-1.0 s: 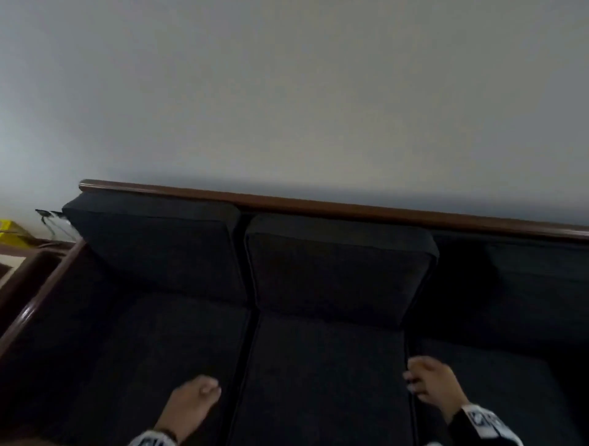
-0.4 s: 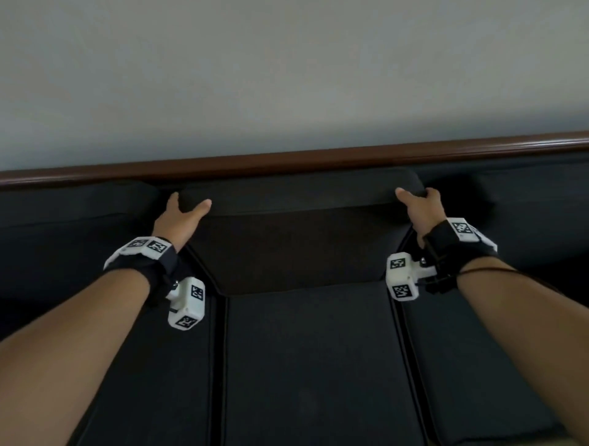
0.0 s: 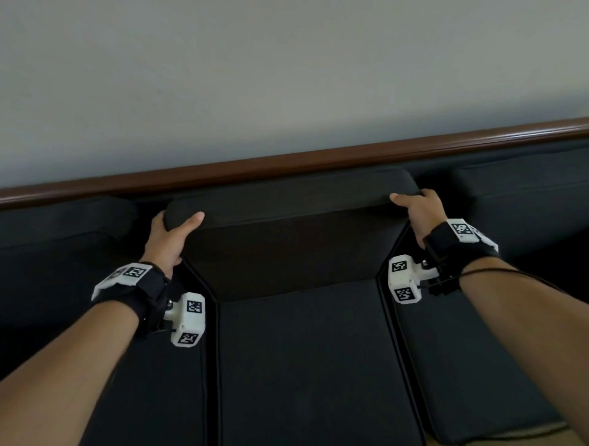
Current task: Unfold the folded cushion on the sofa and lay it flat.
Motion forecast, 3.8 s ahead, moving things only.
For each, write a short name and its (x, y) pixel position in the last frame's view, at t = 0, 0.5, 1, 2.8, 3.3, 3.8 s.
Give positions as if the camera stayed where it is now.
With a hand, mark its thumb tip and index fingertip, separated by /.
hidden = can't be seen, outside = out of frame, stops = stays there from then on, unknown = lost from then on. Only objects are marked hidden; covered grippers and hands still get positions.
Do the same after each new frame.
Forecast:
left hand: (200, 212)/(172, 211) (212, 210)/(176, 206) unknown
right hand: (387, 193)/(413, 191) (401, 200)/(431, 198) unknown

